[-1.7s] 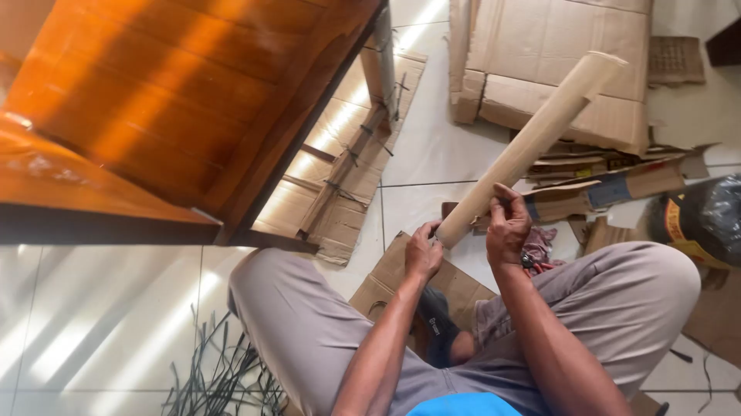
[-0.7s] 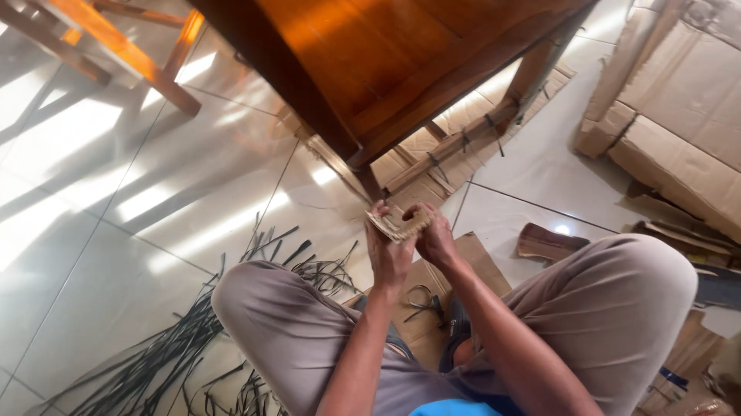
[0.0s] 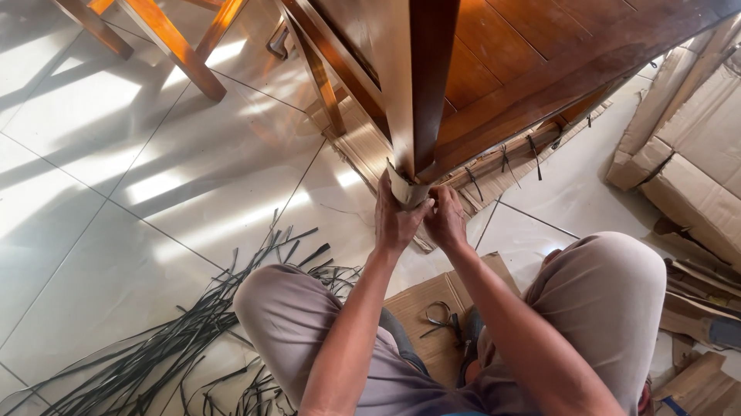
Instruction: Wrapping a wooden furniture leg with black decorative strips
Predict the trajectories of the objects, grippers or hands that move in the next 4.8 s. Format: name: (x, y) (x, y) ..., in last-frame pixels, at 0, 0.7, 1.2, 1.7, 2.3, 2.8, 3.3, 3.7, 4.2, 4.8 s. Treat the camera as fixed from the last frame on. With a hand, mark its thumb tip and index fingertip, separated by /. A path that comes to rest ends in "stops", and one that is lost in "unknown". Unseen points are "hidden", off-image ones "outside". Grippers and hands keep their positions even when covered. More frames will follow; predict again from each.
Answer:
folded brown cardboard sleeve: (408, 194) (419, 193) (412, 194) (436, 197) (438, 199) (446, 205) (443, 204) (439, 204) (425, 209) (412, 216)
left hand: (435, 201)/(392, 166) (443, 193)/(410, 168) (438, 193)/(416, 168) (457, 191)/(437, 168) (466, 194)/(433, 168) (472, 204)/(423, 164) (466, 204)/(414, 169) (466, 214)/(408, 173) (431, 236)/(399, 186) (337, 264)/(339, 246)
right hand: (430, 201)/(429, 193) (410, 217)/(418, 202) (409, 216)/(414, 206) (426, 223)/(442, 202) (435, 223)/(440, 215) (437, 228)/(446, 211) (433, 231)/(449, 208) (428, 235)/(448, 213) (422, 264)/(433, 259) (380, 296)/(380, 295)

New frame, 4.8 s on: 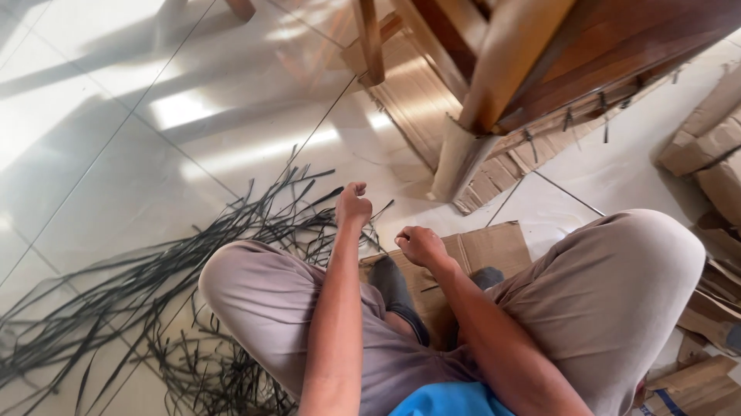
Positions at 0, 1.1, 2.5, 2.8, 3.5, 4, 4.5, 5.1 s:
folded brown cardboard sleeve: (460, 161) (460, 161) (460, 161) (460, 161) (485, 126) (486, 116) (484, 116) (482, 121)
thin black tying strip: hidden (402, 183) (435, 189) (468, 169) (503, 178) (512, 121) (485, 101) (451, 74)
left hand: (360, 204)/(364, 187) (383, 194)/(385, 207) (440, 189)/(437, 189) (467, 171)/(434, 131) (511, 125)/(475, 97) (511, 125)/(482, 105) (504, 143)/(482, 88) (468, 90)/(476, 92)
right hand: (400, 241)/(399, 241) (421, 192)/(425, 184) (434, 200)/(432, 195) (491, 180)/(488, 177) (516, 177)/(510, 172) (523, 119)/(522, 109) (465, 133)/(481, 127) (471, 124)/(485, 127)

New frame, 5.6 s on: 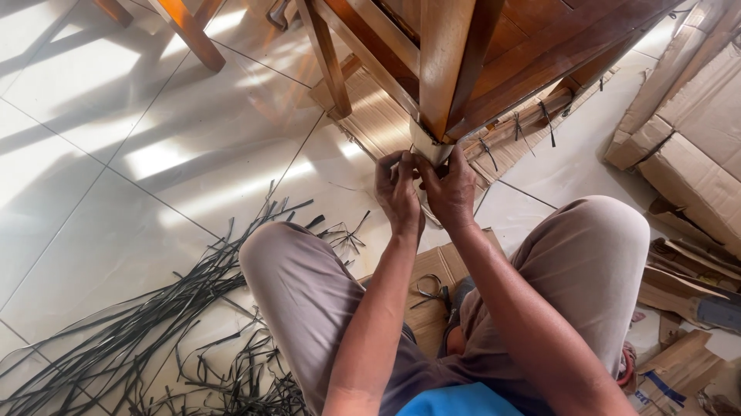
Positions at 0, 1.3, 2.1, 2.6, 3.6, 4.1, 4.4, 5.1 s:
thin black tying strip: (413, 156) (434, 166) stops
left hand: (408, 152)/(407, 150) (449, 170)/(444, 167) (452, 167)/(450, 167) (449, 181)/(449, 179) (445, 185)/(442, 183) (433, 180)/(432, 183) (429, 174)/(428, 181) (428, 174)/(427, 175)
right hand: (417, 157)/(435, 154) (458, 169)/(461, 156) (444, 179)/(438, 179) (446, 195)/(440, 193) (430, 170)/(435, 173) (437, 182)/(435, 175) (437, 179)/(434, 177) (438, 178)/(443, 171)

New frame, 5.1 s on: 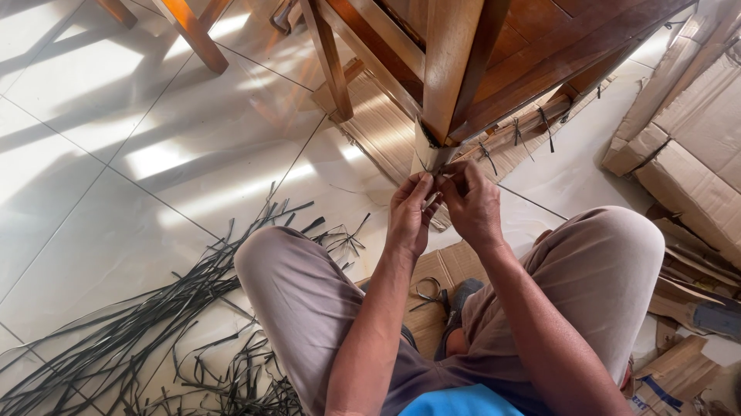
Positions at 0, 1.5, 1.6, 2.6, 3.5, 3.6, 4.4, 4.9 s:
left hand: (428, 176)/(428, 177) (413, 169)/(417, 172) (415, 170)/(420, 173) (408, 167)/(415, 175) (411, 168)/(418, 177) (411, 168)/(418, 176) (404, 160)/(412, 165) (418, 173)/(422, 179)
right hand: (439, 180)/(444, 173) (451, 168)/(457, 167) (451, 169)/(457, 168) (452, 181)/(446, 179) (449, 181)/(443, 179) (450, 184)/(444, 182) (468, 158)/(473, 142) (442, 182)/(441, 173)

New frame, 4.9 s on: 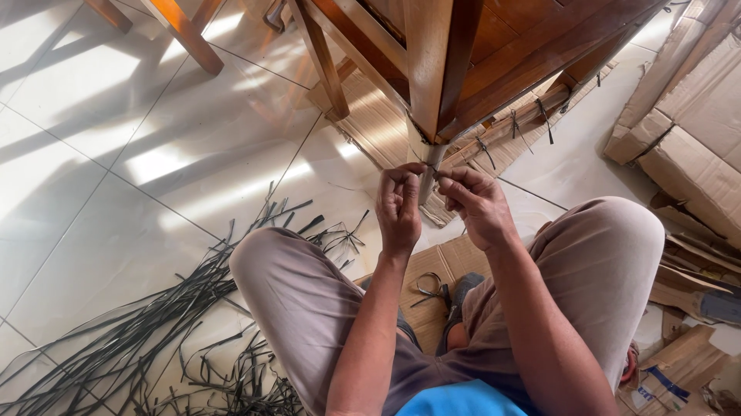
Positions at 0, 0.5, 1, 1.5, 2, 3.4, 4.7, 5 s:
right hand: (442, 183)/(440, 174) (429, 175)/(426, 169) (433, 173)/(430, 170) (433, 173)/(429, 171) (432, 174)/(437, 174) (434, 174)/(440, 177) (427, 174)/(427, 171) (427, 175)/(427, 173)

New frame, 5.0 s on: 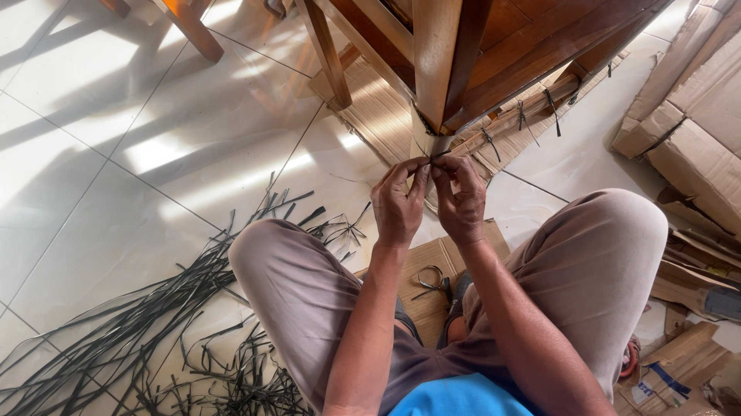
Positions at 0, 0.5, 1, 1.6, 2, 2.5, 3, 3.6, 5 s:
left hand: (427, 165)/(430, 163) (429, 160)/(431, 163) (421, 157)/(421, 155) (423, 153)/(423, 153) (424, 154)/(424, 154) (392, 155)/(397, 152) (342, 238)/(344, 228) (345, 222)/(348, 221) (375, 173)/(374, 171)
right hand: (433, 166)/(432, 164) (432, 166)/(433, 163) (442, 165)/(441, 164) (440, 179)/(443, 182) (437, 187)/(438, 192) (419, 201)/(420, 207) (392, 241)/(393, 241) (388, 244)/(389, 243) (420, 200)/(421, 205)

